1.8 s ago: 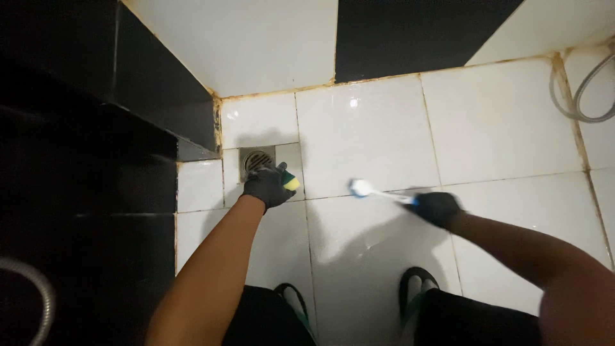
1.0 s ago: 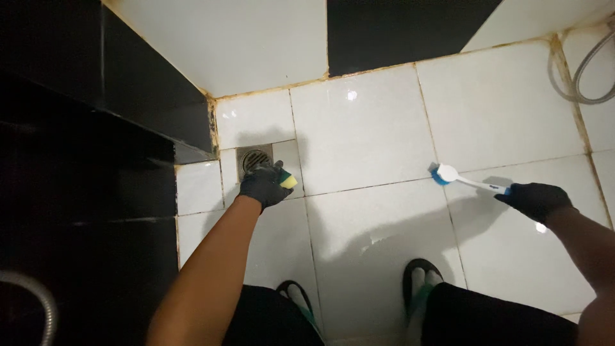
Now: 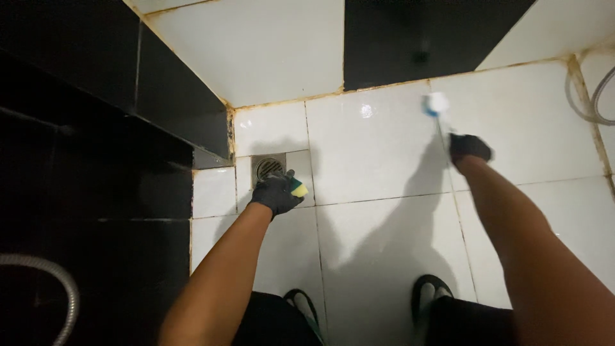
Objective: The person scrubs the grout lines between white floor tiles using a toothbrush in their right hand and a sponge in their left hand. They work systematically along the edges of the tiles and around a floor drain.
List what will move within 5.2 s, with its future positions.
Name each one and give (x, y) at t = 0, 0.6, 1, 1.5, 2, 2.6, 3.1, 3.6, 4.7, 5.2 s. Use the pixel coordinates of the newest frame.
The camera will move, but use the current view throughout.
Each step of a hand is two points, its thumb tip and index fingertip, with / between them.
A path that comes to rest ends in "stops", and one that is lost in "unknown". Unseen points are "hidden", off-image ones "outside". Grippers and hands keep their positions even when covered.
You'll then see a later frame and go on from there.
white and blue scrub brush: (444, 125) (348, 131) (370, 118) (445, 115) (330, 153) (493, 118) (324, 157) (430, 115) (366, 137) (494, 125)
left hand: (300, 199)/(291, 173) (305, 193)/(293, 165) (304, 195)/(292, 169) (304, 196)/(294, 174) (305, 195)/(294, 169) (306, 195)/(295, 172) (312, 194)/(300, 171) stops
right hand: (447, 138)/(456, 151) (362, 144)/(367, 148) (385, 133)/(386, 138) (444, 139)/(442, 144) (346, 156)/(353, 162) (461, 138)/(468, 133) (339, 163)/(345, 167) (442, 133)/(447, 126) (383, 140)/(392, 148) (484, 144)/(485, 155)

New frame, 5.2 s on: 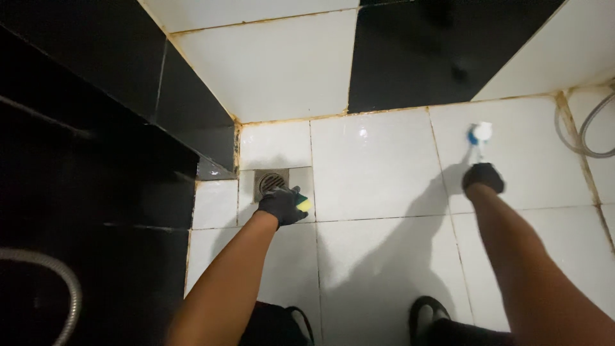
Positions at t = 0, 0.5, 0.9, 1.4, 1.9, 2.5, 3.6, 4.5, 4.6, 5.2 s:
white and blue scrub brush: (480, 152) (323, 177) (451, 144) (396, 142) (345, 150) (413, 138) (426, 150) (361, 183) (342, 218) (365, 177)
right hand: (471, 169)/(472, 180) (336, 178)/(343, 192) (446, 164)/(454, 155) (401, 162)/(401, 169) (359, 159)/(361, 161) (410, 156)/(408, 163) (435, 166)/(440, 167) (374, 189)/(381, 193) (359, 217)/(360, 209) (375, 182)/(383, 192)

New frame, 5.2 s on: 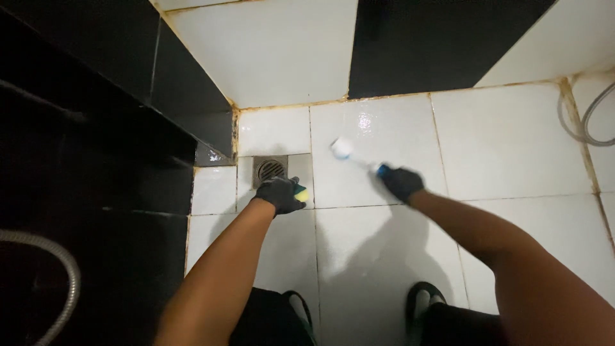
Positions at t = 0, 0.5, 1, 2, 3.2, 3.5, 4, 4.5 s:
white and blue scrub brush: (365, 162) (405, 134) (364, 196) (451, 146) (444, 169) (417, 200) (444, 198) (465, 214)
right hand: (375, 168)/(383, 178) (407, 146)/(415, 151) (380, 196)/(386, 192) (454, 161)/(462, 169) (451, 189)/(463, 187) (440, 216)/(447, 205) (468, 216)/(468, 214) (490, 221)/(501, 220)

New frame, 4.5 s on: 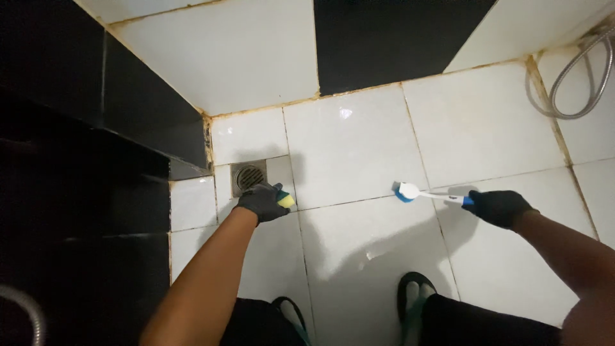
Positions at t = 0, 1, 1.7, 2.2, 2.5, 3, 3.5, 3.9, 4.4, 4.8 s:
white and blue scrub brush: (441, 197) (446, 196) (402, 200) (394, 205) (315, 214) (438, 197) (374, 205) (327, 193) (313, 199) (305, 158)
left hand: (288, 213)/(279, 187) (288, 212)/(279, 190) (284, 206)/(273, 184) (288, 207)/(279, 185) (281, 206)/(269, 182) (284, 211)/(274, 188) (286, 206)/(275, 182) (281, 202)/(268, 181) stops
right hand: (464, 201)/(475, 199) (467, 207)/(477, 206) (427, 213)/(426, 197) (414, 214)/(412, 211) (338, 220)/(337, 208) (458, 206)/(459, 201) (398, 215)/(393, 205) (339, 197)/(346, 184) (326, 203)/(337, 194) (319, 172)/(331, 169)

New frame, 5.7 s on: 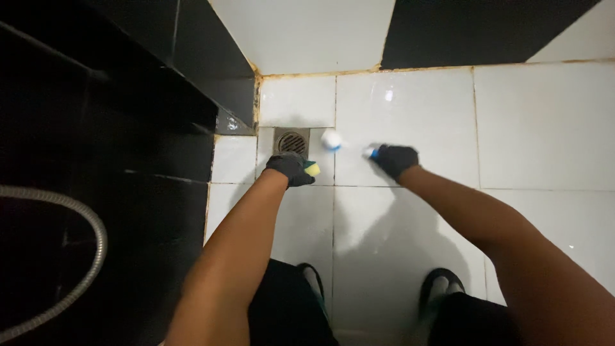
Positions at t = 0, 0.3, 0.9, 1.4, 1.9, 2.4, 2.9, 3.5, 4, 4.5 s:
white and blue scrub brush: (356, 149) (346, 158) (349, 138) (363, 188) (475, 163) (584, 177) (522, 168) (460, 111) (499, 205) (484, 127)
yellow and green sponge: (310, 168) (315, 170) (310, 168) (317, 166) (317, 174) (315, 176) (315, 172) (364, 152) (475, 94) (453, 102)
left hand: (316, 181)/(304, 165) (318, 182)/(309, 165) (315, 182)/(307, 166) (321, 178)/(310, 164) (319, 188)/(306, 174) (317, 191)/(309, 166) (323, 186)/(315, 161) (371, 167)/(370, 124) (481, 112)/(470, 67) (464, 112)/(446, 94)
right hand: (368, 164)/(380, 155) (360, 167)/(374, 160) (359, 152)/(374, 151) (384, 198)/(394, 183) (489, 184)/(499, 200) (584, 192)/(588, 214) (533, 191)/(536, 198) (471, 139)/(468, 143) (514, 230)/(515, 238) (491, 150)/(491, 158)

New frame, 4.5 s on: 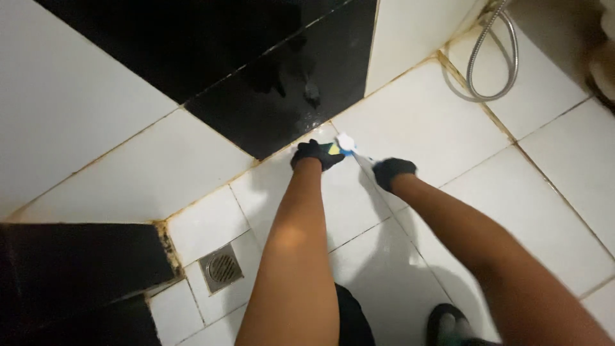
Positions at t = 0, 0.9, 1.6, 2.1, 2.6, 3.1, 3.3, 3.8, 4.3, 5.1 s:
white and blue scrub brush: (364, 158) (387, 189) (394, 201) (375, 174) (386, 181) (386, 185) (361, 153) (425, 215) (384, 180) (436, 86)
yellow and green sponge: (332, 149) (339, 144) (307, 165) (316, 161) (309, 165) (321, 162) (318, 164) (312, 167) (321, 165) (292, 177)
left hand: (342, 155)/(324, 143) (350, 143)/(338, 143) (330, 143)/(312, 152) (337, 148)/(319, 154) (329, 152)/(311, 157) (341, 153)/(323, 160) (337, 154)/(319, 157) (330, 158)/(309, 163) (344, 156)/(321, 159) (274, 150)/(296, 160)
right hand: (379, 175)/(387, 177) (402, 208)/(410, 212) (405, 211)/(416, 211) (392, 195)/(395, 192) (404, 199)/(408, 206) (400, 201)/(404, 206) (376, 173)/(380, 179) (455, 246)/(454, 233) (399, 203)/(410, 207) (432, 101)/(435, 106)

